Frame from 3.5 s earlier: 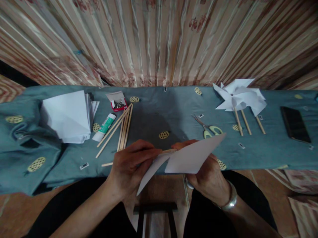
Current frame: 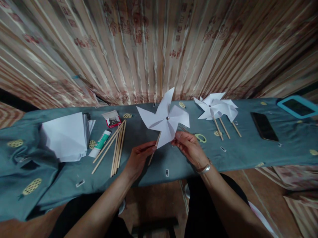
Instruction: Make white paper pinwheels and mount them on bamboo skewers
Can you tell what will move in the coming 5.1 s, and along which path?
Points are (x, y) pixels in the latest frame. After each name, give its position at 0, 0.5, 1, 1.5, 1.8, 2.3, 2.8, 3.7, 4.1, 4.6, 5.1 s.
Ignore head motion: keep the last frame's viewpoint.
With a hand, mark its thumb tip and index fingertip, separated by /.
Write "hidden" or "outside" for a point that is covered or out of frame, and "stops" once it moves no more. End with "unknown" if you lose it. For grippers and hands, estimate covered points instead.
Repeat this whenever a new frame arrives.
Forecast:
right hand: (176, 135)/(174, 138) (169, 140)/(166, 144) (189, 130)/(191, 127) (181, 135)/(182, 134) (177, 137)/(178, 139) (170, 141)/(170, 143) (163, 143)/(163, 145) (191, 127)/(191, 123) (186, 131)/(187, 130) (178, 136)/(179, 138) (170, 141)/(170, 144)

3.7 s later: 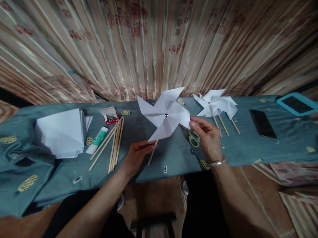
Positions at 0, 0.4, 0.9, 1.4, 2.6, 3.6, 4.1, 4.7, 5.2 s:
white paper pinwheel on a bamboo skewer: (165, 117) (164, 116) (161, 115) (161, 115) (166, 118) (160, 116) (159, 116) (161, 117) (155, 113)
right hand: (189, 123)/(190, 119) (184, 127)/(186, 126) (176, 132)/(177, 134) (168, 137)/(168, 140) (191, 123)/(191, 120) (174, 133)/(176, 137) (165, 136)/(167, 141) (160, 139)/(162, 142) (178, 133)/(177, 139)

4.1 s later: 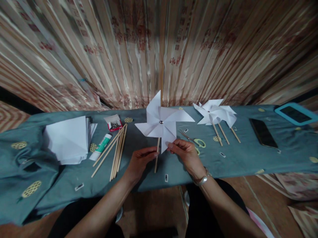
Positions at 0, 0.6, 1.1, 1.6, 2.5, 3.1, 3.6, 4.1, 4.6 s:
right hand: (167, 144)/(169, 149) (162, 147)/(164, 150) (180, 141)/(179, 147) (190, 133)/(191, 131) (173, 144)/(175, 146) (165, 149)/(167, 151) (159, 151)/(162, 154) (178, 138)/(175, 143) (188, 131)/(188, 130)

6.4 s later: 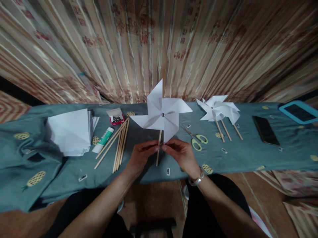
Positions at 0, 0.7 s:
white paper pinwheel on a bamboo skewer: (162, 117) (172, 106)
right hand: (161, 147)/(162, 147) (169, 148)/(169, 151)

